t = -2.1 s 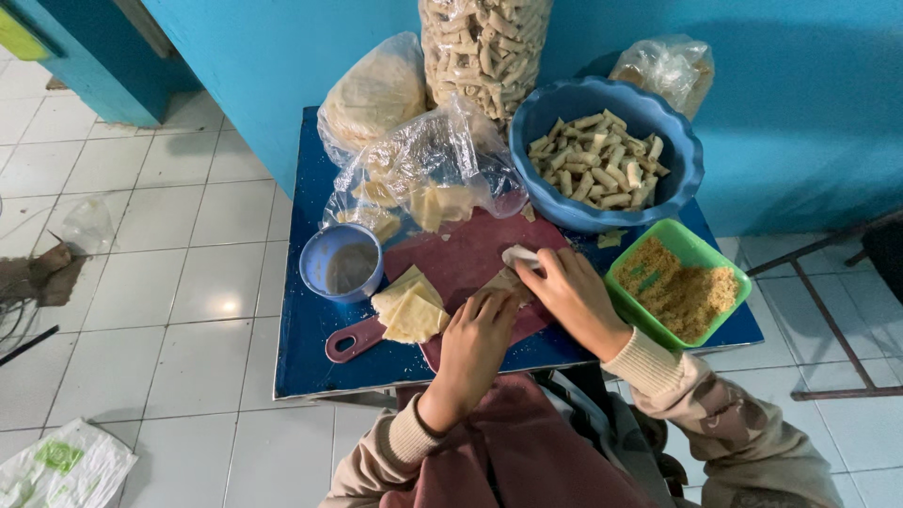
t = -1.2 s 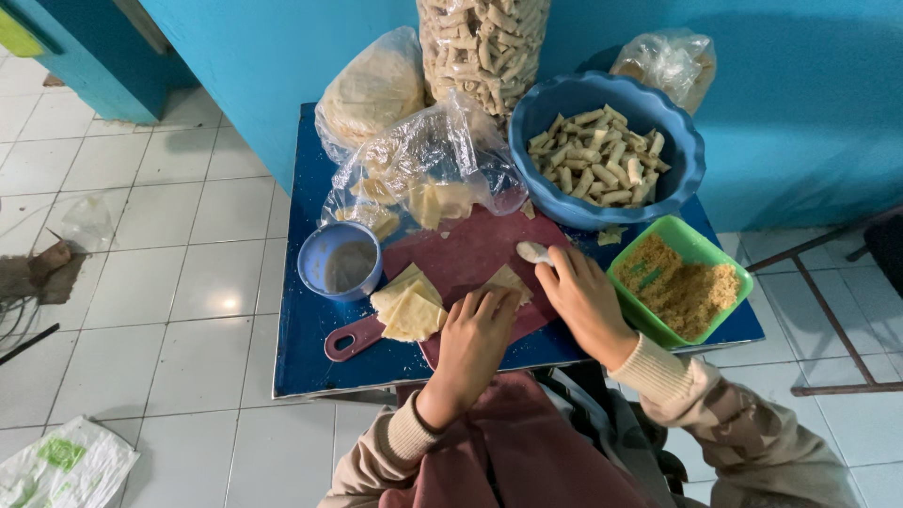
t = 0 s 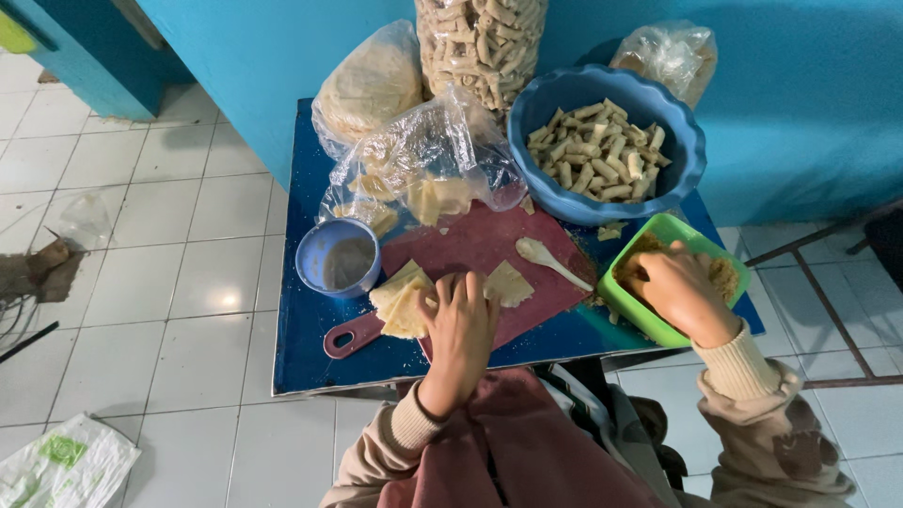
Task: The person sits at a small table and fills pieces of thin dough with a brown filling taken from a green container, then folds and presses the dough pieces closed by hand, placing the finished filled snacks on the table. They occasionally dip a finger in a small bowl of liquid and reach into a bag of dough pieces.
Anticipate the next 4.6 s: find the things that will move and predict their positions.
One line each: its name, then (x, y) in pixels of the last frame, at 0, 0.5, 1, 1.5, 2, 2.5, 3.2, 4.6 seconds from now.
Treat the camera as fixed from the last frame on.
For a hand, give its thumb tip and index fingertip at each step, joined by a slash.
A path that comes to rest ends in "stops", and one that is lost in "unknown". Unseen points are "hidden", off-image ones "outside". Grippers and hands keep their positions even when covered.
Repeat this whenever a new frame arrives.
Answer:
left hand: (496, 298)/(480, 282) (492, 304)/(481, 285) (500, 306)/(482, 282) (493, 301)/(484, 281) (502, 303)/(500, 289) (506, 302)/(502, 288) (489, 315)/(500, 296) (497, 298)/(498, 281)
right hand: (638, 283)/(633, 270) (586, 264)/(591, 266) (508, 298)/(505, 288) (507, 290)/(510, 277) (529, 291)/(533, 281) (523, 291)/(523, 280) (514, 312)/(513, 296) (524, 301)/(513, 280)

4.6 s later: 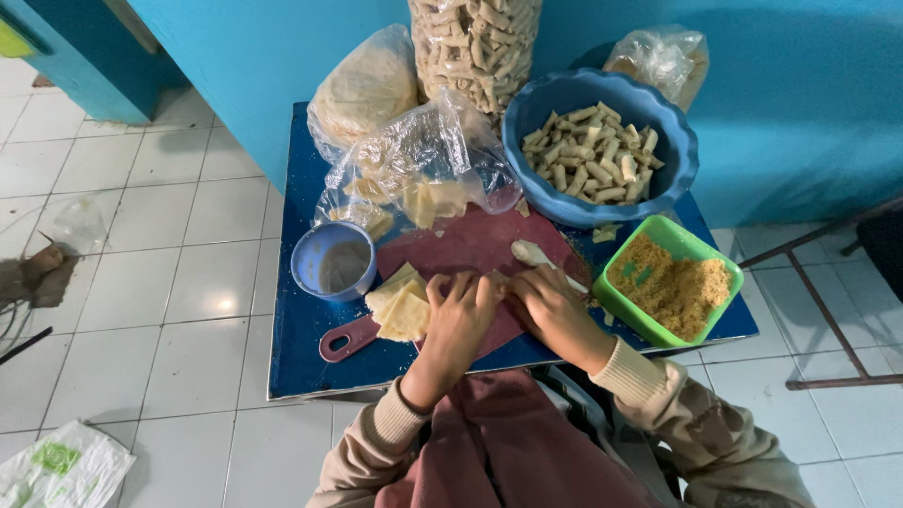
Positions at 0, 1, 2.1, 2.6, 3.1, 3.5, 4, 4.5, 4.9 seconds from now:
white plastic spoon: (540, 260) (540, 260) (540, 260) (540, 260) (540, 260) (529, 259) (523, 270) (525, 266) (518, 262)
thin square dough wrapper: hidden hidden (411, 294) (411, 299) (467, 290) (507, 284) stops
left hand: (493, 301)/(495, 284) (471, 294)/(474, 258) (420, 309)/(417, 305) (385, 297)/(383, 294) (423, 257)/(414, 259) (498, 300)/(504, 278) (498, 327)/(520, 293) stops
right hand: (520, 303)/(509, 282) (513, 302)/(495, 268) (467, 322)/(443, 303) (459, 333)/(432, 306) (484, 306)/(471, 288) (549, 273)/(538, 243) (533, 289)/(511, 271) (545, 282)/(531, 267) (530, 281)/(522, 268)

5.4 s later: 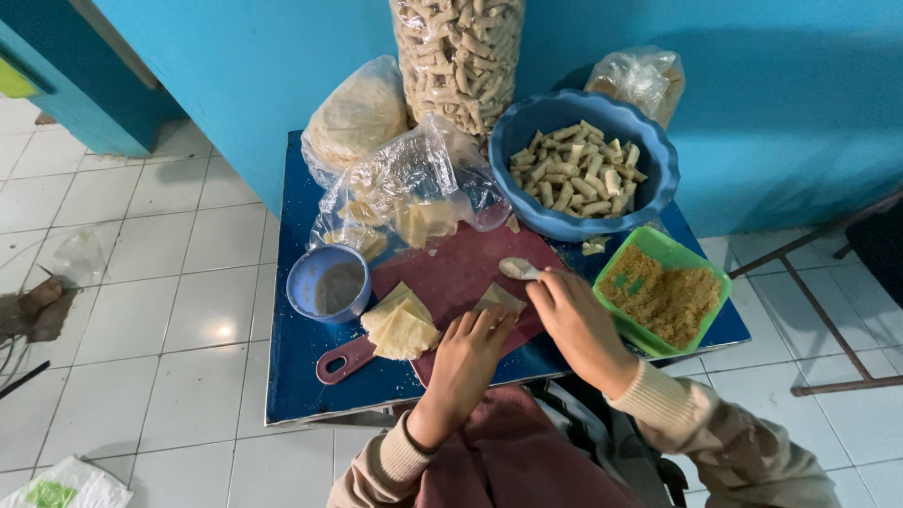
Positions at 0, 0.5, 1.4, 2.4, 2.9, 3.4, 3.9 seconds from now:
left hand: (496, 341)/(514, 310) (492, 343)/(512, 309) (495, 343)/(512, 313) (484, 324)/(459, 310) (491, 323)/(465, 312) (492, 324)/(472, 308) (496, 312)/(491, 311)
right hand: (544, 305)/(535, 285) (655, 288)/(687, 318) (639, 289)/(642, 288) (505, 296)/(509, 296) (499, 317)/(501, 304) (511, 305)/(512, 293) (523, 310)/(529, 299)

